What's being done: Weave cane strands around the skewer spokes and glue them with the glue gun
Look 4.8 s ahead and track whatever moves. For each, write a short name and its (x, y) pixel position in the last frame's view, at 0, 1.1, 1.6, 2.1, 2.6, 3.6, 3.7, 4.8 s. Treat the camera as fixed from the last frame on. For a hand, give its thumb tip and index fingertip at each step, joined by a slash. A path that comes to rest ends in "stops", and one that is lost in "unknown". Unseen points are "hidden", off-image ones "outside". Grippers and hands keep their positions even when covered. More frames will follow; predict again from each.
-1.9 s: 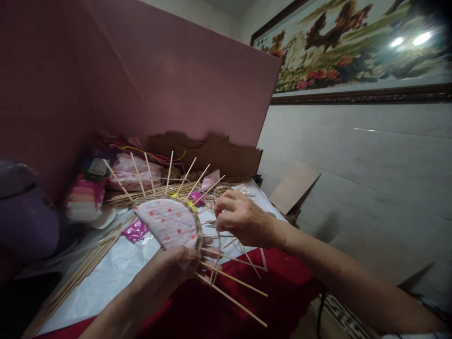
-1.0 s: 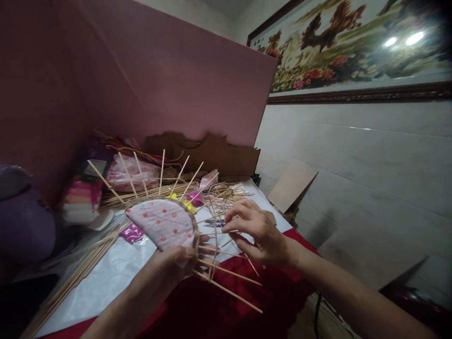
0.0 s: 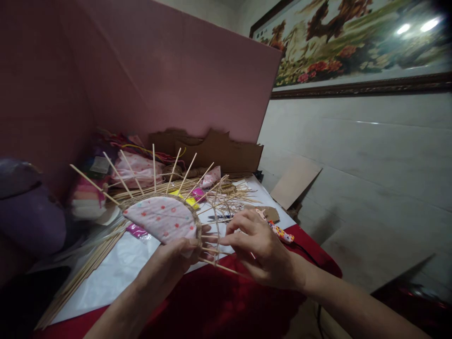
polka-dot basket base with skewer spokes: (167, 220) (166, 220) (169, 222) (170, 222) (168, 222) (173, 225) stops
left hand: (197, 243)/(211, 230) (197, 242)/(211, 230) (199, 244)/(213, 234) (198, 247)/(213, 236) (199, 245)/(212, 234) (195, 251)/(212, 241) (194, 252)/(212, 241) (195, 258)/(217, 246)
right hand: (237, 246)/(220, 245) (244, 248)/(226, 248) (245, 214)/(252, 218) (244, 204)/(247, 200) (246, 204)/(245, 217) (234, 225)/(222, 211) (234, 236)/(218, 216) (244, 207)/(245, 206)

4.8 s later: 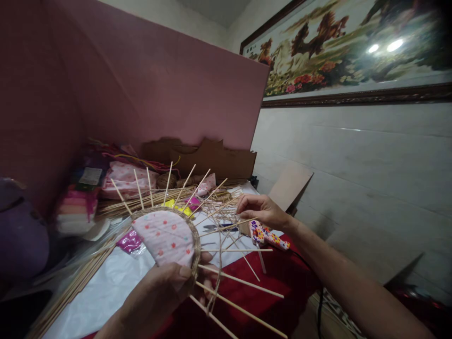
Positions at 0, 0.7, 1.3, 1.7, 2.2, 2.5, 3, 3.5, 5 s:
polka-dot basket base with skewer spokes: (168, 240) (171, 241) (176, 243) (178, 244) (178, 246) (179, 243) (173, 240) (168, 241) (162, 238)
floral-patterned glue gun: (263, 233) (263, 233) hidden hidden hidden hidden hidden hidden (265, 224)
thin cane weaving strand: (220, 250) (222, 250) (225, 251) (226, 252) (228, 253) (227, 253) (221, 249) (217, 251) (209, 252)
left hand: (190, 274)/(212, 260) (195, 276)/(213, 264) (199, 279)/(217, 267) (200, 285)/(217, 280) (200, 288)/(222, 281) (198, 287)/(219, 281) (193, 271)/(210, 250) (189, 254)/(199, 242) (182, 249)/(186, 232)
right hand: (239, 217)/(240, 215) (237, 208)/(232, 211) (229, 208)/(224, 211) (230, 208)/(227, 211) (230, 212)/(226, 215) (230, 214)/(227, 217) (238, 212)/(236, 215) (242, 216)/(237, 217) (268, 232)/(265, 227)

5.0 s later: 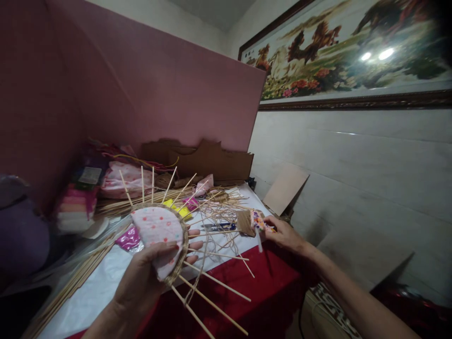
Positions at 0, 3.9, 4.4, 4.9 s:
floral-patterned glue gun: (260, 222) (239, 226) (240, 225) hidden
left hand: (180, 245)/(184, 230) (185, 252)/(197, 238) (185, 250)/(196, 240) (181, 248)/(190, 238)
right hand: (264, 231)/(260, 226) (243, 245)/(254, 262) (240, 237)/(249, 255) unknown

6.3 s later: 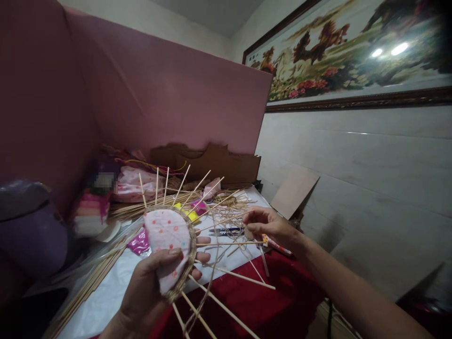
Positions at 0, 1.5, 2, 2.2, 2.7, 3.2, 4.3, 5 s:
polka-dot basket base with skewer spokes: (169, 243) (177, 244) (177, 245) (179, 246) (176, 245) (176, 245) (180, 249) (181, 249)
thin cane weaving strand: (217, 252) (225, 256) (225, 254) (225, 254) (223, 253) (223, 253) (227, 260) (228, 260)
left hand: (183, 253)/(195, 240) (195, 256)/(205, 248) (194, 259)/(205, 246) (195, 260)/(205, 247) (193, 255)/(204, 245) (193, 257)/(203, 244) (190, 261)/(207, 256) (190, 262)/(208, 246)
right hand: (247, 228)/(245, 222) (241, 215)/(236, 217) (233, 211)/(231, 215) (231, 211)/(230, 216) (244, 210)/(244, 213) (237, 218)/(236, 219) (228, 233)/(231, 234) (226, 233)/(231, 235)

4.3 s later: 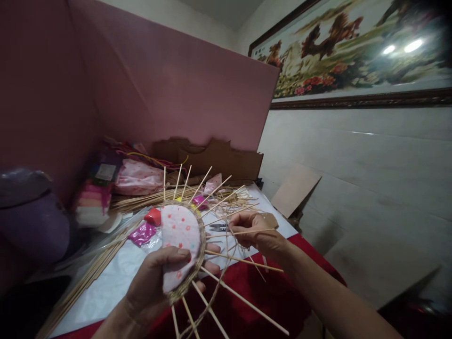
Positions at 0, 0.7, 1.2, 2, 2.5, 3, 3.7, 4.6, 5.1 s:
polka-dot basket base with skewer spokes: (181, 242) (181, 242) (181, 242) (179, 243) (178, 242) (179, 242) (180, 244) (180, 250) (185, 252)
left hand: (190, 254)/(207, 249) (191, 255)/(208, 240) (190, 255)/(206, 246) (190, 256)/(209, 249) (191, 257)/(209, 248) (191, 253)/(209, 241) (190, 246)/(203, 244) (190, 240)/(198, 241) (194, 244)/(200, 245)
right hand: (229, 228)/(232, 229) (227, 228)/(232, 231) (230, 224)/(235, 230) (227, 227)/(233, 232) (230, 230)/(234, 234) (231, 232)/(235, 236) (234, 229)/(236, 231) (260, 213)/(259, 210) (258, 209)/(257, 209)

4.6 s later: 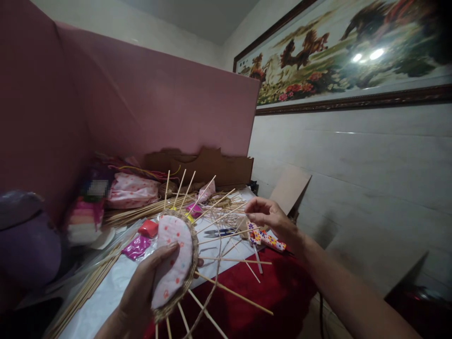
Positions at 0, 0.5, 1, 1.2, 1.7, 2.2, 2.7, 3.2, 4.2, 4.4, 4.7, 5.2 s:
polka-dot basket base with skewer spokes: (174, 259) (179, 260) (176, 261) (176, 262) (179, 263) (178, 267) (174, 269) (173, 269) (170, 268) (175, 270) (178, 271) (179, 273)
floral-patterned glue gun: (261, 235) (261, 235) (261, 235) (261, 235) (261, 235) (261, 235) (261, 235) (261, 235) (278, 220) (286, 210) (254, 234) (231, 236)
thin cane weaving strand: (219, 260) (224, 260) (223, 259) (224, 260) (229, 260) (229, 263) (223, 263) (220, 266) (218, 264) (222, 265) (226, 267) (226, 268)
left hand: (183, 248)/(191, 248) (187, 251)/(193, 252) (186, 250)/(195, 256) (186, 251)/(195, 258) (186, 256)/(190, 260) (185, 253)/(190, 256) (184, 251)/(184, 254) (183, 248)/(184, 246) (179, 247)/(180, 243) (186, 248)/(187, 246) (191, 250)/(190, 252) (190, 250)/(189, 254)
right hand: (248, 215)/(247, 213) (246, 212)/(245, 213) (246, 205)/(244, 208) (237, 210)/(235, 214) (223, 221)/(224, 225) (226, 223)/(228, 224) (238, 219)/(233, 219) (279, 215)/(277, 223) (269, 224)/(267, 223) (282, 222)/(281, 226) (263, 251)/(275, 271) (248, 249)/(268, 272)

